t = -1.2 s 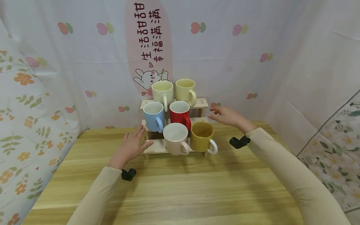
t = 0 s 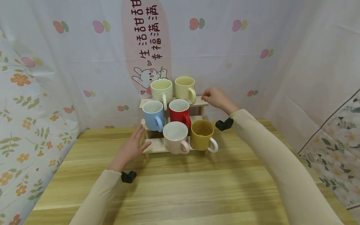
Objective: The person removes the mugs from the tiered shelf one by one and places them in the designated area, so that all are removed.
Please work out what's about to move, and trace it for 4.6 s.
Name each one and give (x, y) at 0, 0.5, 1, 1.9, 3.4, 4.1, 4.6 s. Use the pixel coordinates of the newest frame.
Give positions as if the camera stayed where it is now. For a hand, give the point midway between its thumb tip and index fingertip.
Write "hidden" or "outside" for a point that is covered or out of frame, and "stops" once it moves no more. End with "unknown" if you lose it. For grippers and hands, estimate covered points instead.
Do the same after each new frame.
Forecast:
pale yellow mug: (184, 88) (184, 88) (185, 88) (191, 91) (220, 98) (214, 111) (212, 114)
right hand: (204, 99) (199, 93) (194, 97) (203, 94) (231, 102) (223, 114) (220, 118)

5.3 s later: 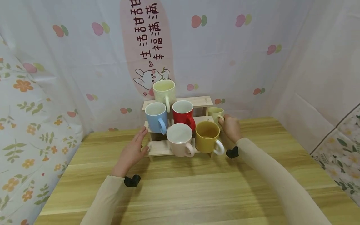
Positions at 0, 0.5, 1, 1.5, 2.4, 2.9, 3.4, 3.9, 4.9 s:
right hand: (225, 121) (222, 124) (221, 126) (218, 129) (224, 120) (220, 112) (209, 104) (196, 99) (170, 97)

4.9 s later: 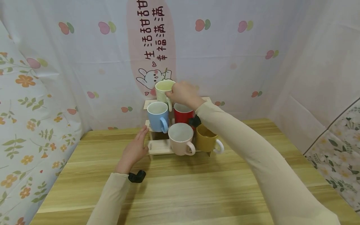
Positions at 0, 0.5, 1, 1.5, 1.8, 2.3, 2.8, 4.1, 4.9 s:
pale cream-green mug: (165, 92) (166, 92) (166, 91) (166, 87) (168, 80) (186, 76) (203, 76) (236, 97) (234, 112)
right hand: (172, 97) (169, 99) (169, 101) (173, 95) (176, 88) (194, 85) (211, 85) (242, 106) (241, 119)

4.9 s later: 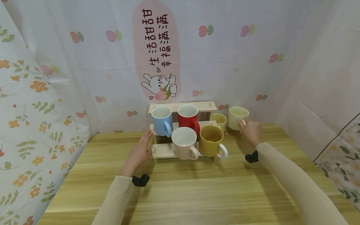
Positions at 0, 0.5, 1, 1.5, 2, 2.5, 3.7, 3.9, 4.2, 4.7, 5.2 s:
right hand: (246, 125) (244, 129) (241, 130) (240, 132) (237, 132) (245, 129) (226, 119) (222, 118) (215, 119) (205, 121) (197, 126)

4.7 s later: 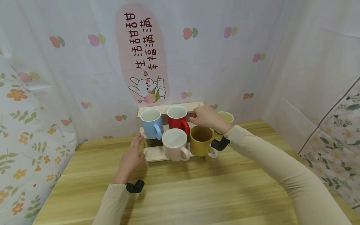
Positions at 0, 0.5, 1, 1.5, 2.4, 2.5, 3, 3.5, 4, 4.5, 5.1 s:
red mug: (178, 119) (178, 119) (177, 118) (177, 118) (182, 112) (184, 111) (198, 104) (216, 104) (229, 108) (242, 112) (247, 120)
right hand: (195, 121) (187, 127) (187, 127) (186, 126) (192, 117) (194, 116) (209, 111) (226, 112) (239, 114) (252, 119) (256, 127)

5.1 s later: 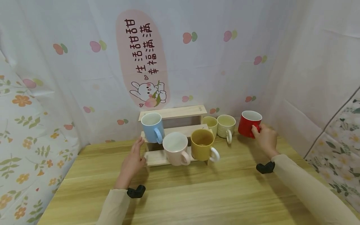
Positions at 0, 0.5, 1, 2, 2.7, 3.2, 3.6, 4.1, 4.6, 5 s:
right hand: (259, 131) (254, 133) (253, 134) (248, 130) (252, 128) (251, 127) (247, 127) (236, 125) (222, 123) (211, 123)

